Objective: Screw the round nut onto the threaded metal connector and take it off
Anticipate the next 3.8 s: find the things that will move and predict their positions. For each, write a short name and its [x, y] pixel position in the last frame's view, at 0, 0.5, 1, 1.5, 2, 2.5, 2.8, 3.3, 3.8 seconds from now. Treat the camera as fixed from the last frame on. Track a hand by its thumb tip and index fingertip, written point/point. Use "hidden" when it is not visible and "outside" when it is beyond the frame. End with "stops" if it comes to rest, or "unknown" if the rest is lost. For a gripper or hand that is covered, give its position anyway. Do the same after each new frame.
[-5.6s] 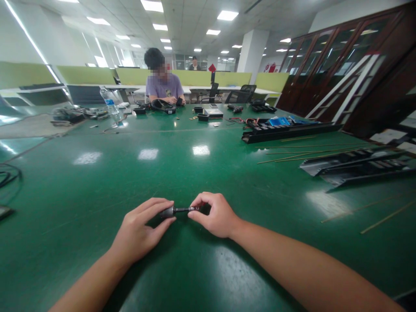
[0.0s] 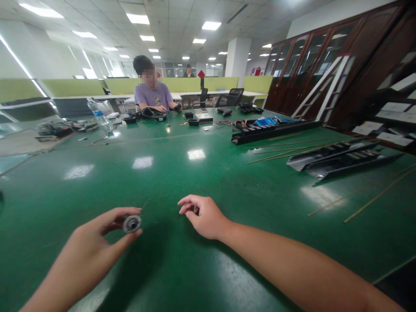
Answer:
threaded metal connector: [132, 224] [165, 217] [170, 220] stops
small round nut: hidden [168, 215] [174, 218] [177, 218] stops
left hand: [148, 229]/[146, 213] [169, 225]/[171, 207] [171, 227]/[171, 214] stops
right hand: [189, 213]/[178, 206] [189, 213]/[182, 200] [186, 222]/[178, 209] [183, 224]/[179, 216] [182, 224]/[178, 216] [182, 224]/[178, 218] [182, 224]/[177, 217] [179, 224]/[176, 219] [178, 224]/[177, 219]

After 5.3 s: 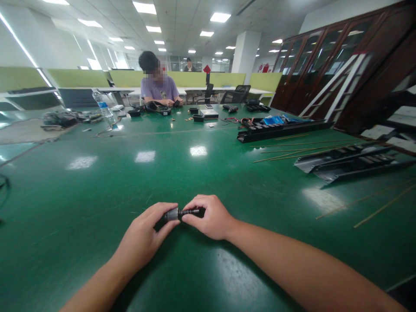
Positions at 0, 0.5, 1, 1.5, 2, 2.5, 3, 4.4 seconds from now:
threaded metal connector: [175, 214] [175, 213] [173, 213] [173, 212] [171, 211] [170, 210] hidden [166, 209]
small round nut: [183, 213] [184, 213] [184, 211] [185, 210] [185, 210] [186, 209] [186, 207] [188, 206]
right hand: [184, 218]/[183, 215] [185, 218]/[183, 214] [184, 216]/[183, 215] [186, 215]/[185, 214] [186, 214]/[184, 214] [186, 213]/[185, 213] stops

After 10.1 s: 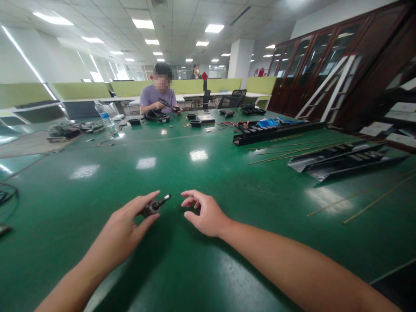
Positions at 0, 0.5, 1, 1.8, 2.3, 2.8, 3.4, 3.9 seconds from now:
threaded metal connector: [154, 206] [171, 216] stops
left hand: [155, 216]/[156, 196] [171, 223]/[173, 210] [174, 225]/[178, 213] [173, 226]/[177, 214] stops
right hand: [187, 214]/[180, 197] [185, 223]/[179, 209] [183, 223]/[179, 216] stops

